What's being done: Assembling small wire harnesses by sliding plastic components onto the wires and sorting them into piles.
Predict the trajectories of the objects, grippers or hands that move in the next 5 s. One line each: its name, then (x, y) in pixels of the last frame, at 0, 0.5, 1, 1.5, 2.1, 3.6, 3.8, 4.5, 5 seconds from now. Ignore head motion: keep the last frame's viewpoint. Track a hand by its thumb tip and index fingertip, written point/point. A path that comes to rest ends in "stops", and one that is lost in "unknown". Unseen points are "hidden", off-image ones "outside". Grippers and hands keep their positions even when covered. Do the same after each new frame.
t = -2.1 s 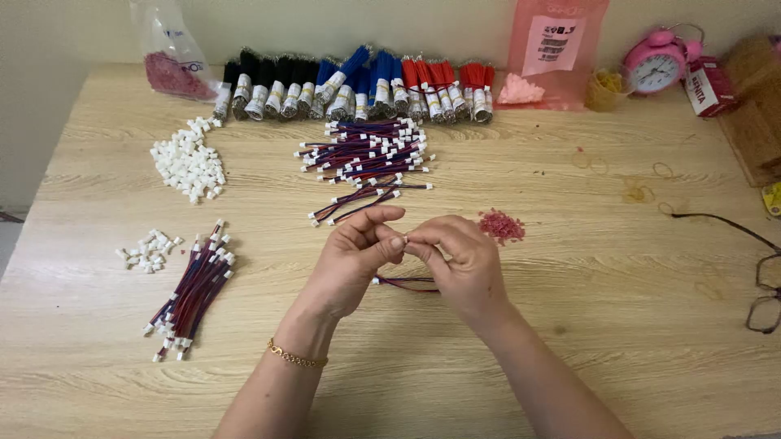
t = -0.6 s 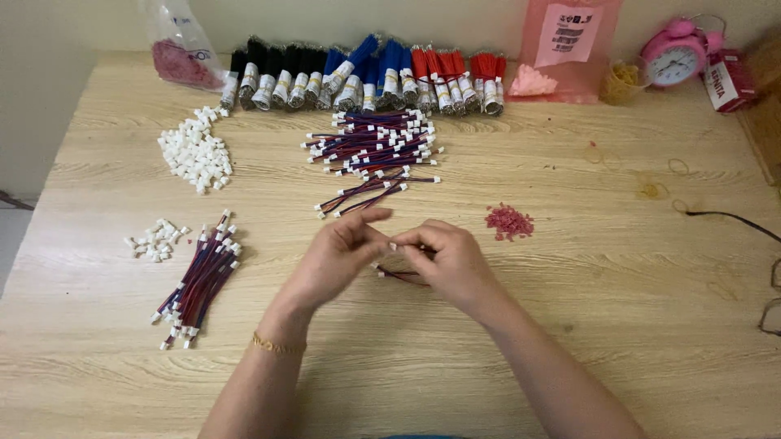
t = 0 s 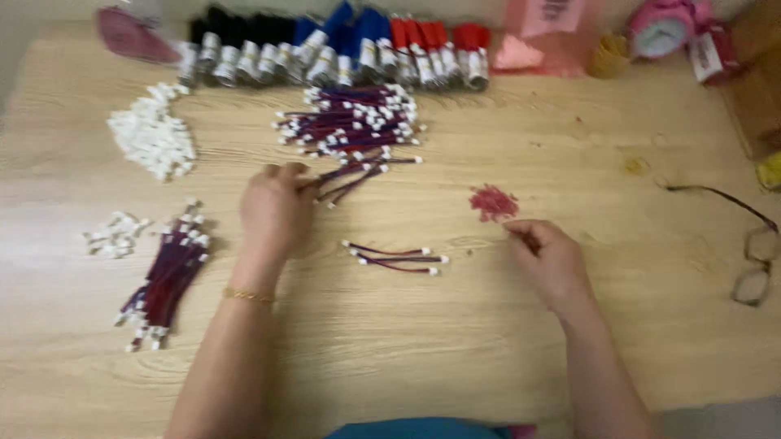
red and blue wire harness with white connectors: (330, 178) (333, 185) (324, 159) (398, 183) (426, 198) (428, 212) (429, 211) (427, 220) (426, 217)
left hand: (311, 190)/(302, 171) (299, 204)/(292, 196) (297, 178)/(291, 170) (354, 181)/(356, 176) (373, 196)/(373, 181) (383, 207)/(378, 179) (388, 204)/(383, 177) (390, 217)/(384, 187) (384, 216)/(379, 179)
right hand: (513, 241)/(509, 226) (472, 255)/(474, 253) (475, 251)/(478, 252) (433, 219)/(426, 214) (404, 202)/(398, 197) (388, 214)/(389, 207) (389, 209)/(390, 202) (387, 220)/(388, 214) (399, 221)/(391, 209)

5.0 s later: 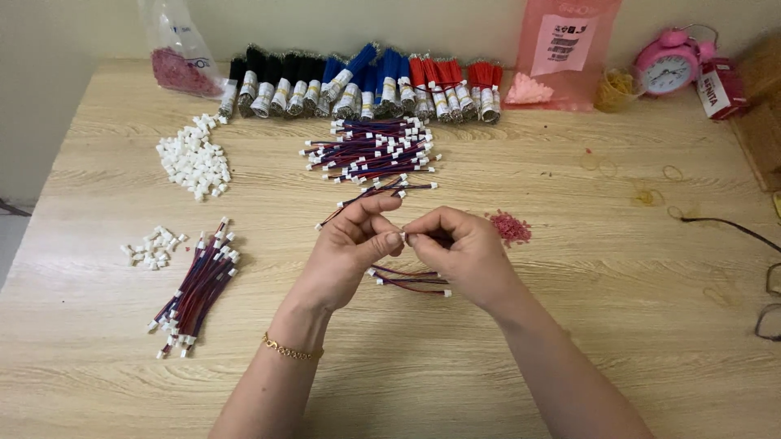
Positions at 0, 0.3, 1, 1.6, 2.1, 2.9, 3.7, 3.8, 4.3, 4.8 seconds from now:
red and blue wire harness with white connectors: (439, 239) (432, 244) (417, 269) stops
red and blue wire harness with white connectors: (354, 200) (354, 200) (352, 206) (376, 194) (403, 205) (416, 220) (441, 234) (441, 236) (440, 241) (443, 245)
left hand: (401, 237)/(397, 203) (401, 248)/(402, 214) (323, 222)/(318, 219) (340, 194)/(345, 186) (367, 206)/(366, 196) (387, 219)/(386, 211) (400, 227)/(391, 207) (402, 229)/(395, 208) (402, 232)/(397, 210) (406, 242)/(400, 214)
right hand: (415, 242)/(408, 231) (407, 247)/(397, 238) (509, 249)/(505, 233) (532, 262)/(518, 250) (508, 252)/(512, 247) (434, 233)/(431, 234) (412, 228)/(411, 222) (412, 230)/(409, 226) (406, 236)/(404, 229) (420, 248)/(413, 239)

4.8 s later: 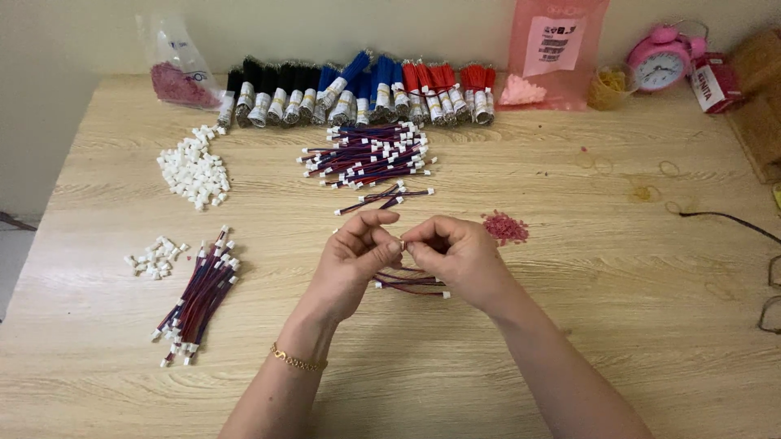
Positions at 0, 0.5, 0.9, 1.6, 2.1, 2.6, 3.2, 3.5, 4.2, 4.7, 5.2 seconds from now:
red and blue wire harness with white connectors: (437, 246) (411, 258) (412, 272) stops
red and blue wire harness with white connectors: (386, 196) (386, 196) (389, 198) (398, 179) (403, 183) (423, 199) (429, 204) stops
left hand: (400, 245)/(394, 217) (350, 228)/(352, 212) (367, 201)/(364, 195) (355, 189)/(359, 180) (369, 200)/(370, 191) (383, 212)/(385, 204) (390, 218)/(392, 209) (391, 219)/(391, 212) (387, 217)/(389, 210) (389, 219)/(391, 212) (397, 225)/(396, 214)
right hand: (414, 250)/(407, 242) (395, 260)/(388, 254) (507, 238)/(501, 227) (534, 256)/(523, 248) (518, 259)/(520, 253) (534, 249)/(540, 247) (519, 253)/(528, 237) (492, 243)/(498, 231) (445, 242)/(439, 235) (439, 242)/(434, 236) (436, 243)/(427, 234)

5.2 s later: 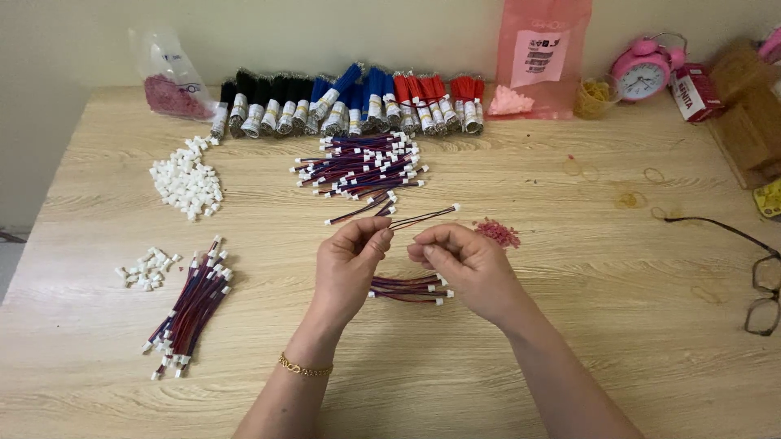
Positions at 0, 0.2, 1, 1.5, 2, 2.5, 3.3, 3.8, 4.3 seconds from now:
red and blue wire harness with white connectors: (420, 217) (420, 221) (422, 223) (420, 226) (428, 223) (432, 231) (430, 251) stops
left hand: (389, 233)/(388, 222) (386, 232)/(387, 222) (387, 234)/(388, 225) (382, 232)/(385, 222) (384, 234)/(383, 218) (394, 242)/(384, 218) (398, 247)/(391, 221) (391, 245)/(386, 218) (398, 254)/(391, 222)
right hand: (427, 251)/(418, 242) (433, 246)/(422, 237) (430, 242)/(430, 232) (422, 243)/(419, 235) (408, 250)/(407, 236) (402, 240)/(398, 234) (405, 245)/(393, 240) (399, 247)/(393, 241) (411, 264)/(404, 253)

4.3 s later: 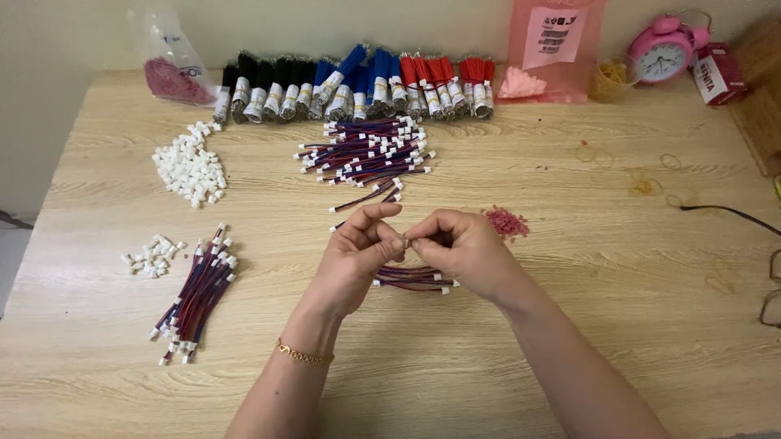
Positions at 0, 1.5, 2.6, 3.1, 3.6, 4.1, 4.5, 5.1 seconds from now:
left hand: (404, 242)/(397, 209) (396, 237)/(393, 210) (404, 242)/(399, 215) (387, 235)/(386, 210) (390, 235)/(386, 210) (399, 236)/(393, 212) (396, 235)/(390, 208) (399, 247)/(397, 216)
right hand: (417, 253)/(411, 242) (404, 242)/(400, 236) (408, 247)/(408, 239) (402, 244)/(398, 233) (402, 238)/(400, 227) (408, 236)/(403, 231) (411, 232)/(403, 230) (412, 250)/(399, 246)

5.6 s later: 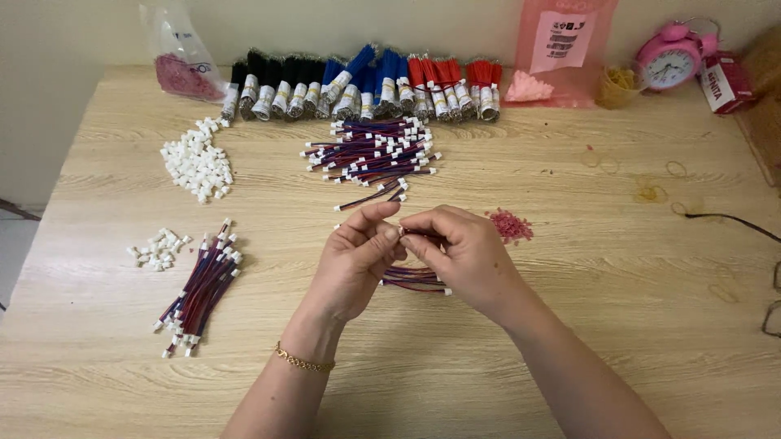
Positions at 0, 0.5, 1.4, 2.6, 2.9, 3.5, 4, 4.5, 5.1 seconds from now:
red and blue wire harness with white connectors: (436, 238) (445, 242) (439, 246) (439, 244) (439, 243) (439, 250) (445, 254) (474, 251) (474, 241)
left hand: (393, 233)/(394, 208) (403, 243)/(399, 216) (396, 238)/(393, 213) (396, 240)/(392, 213) (392, 236)/(390, 212) (400, 243)/(393, 218) (403, 242)/(398, 219) (425, 242)/(421, 218) (424, 239)/(422, 215)
right hand: (409, 236)/(399, 226) (414, 252)/(408, 243) (408, 240)/(401, 234) (409, 243)/(401, 233) (412, 239)/(406, 231) (413, 243)/(401, 242) (414, 245)/(405, 238) (447, 245)/(441, 240) (446, 241)/(443, 234)

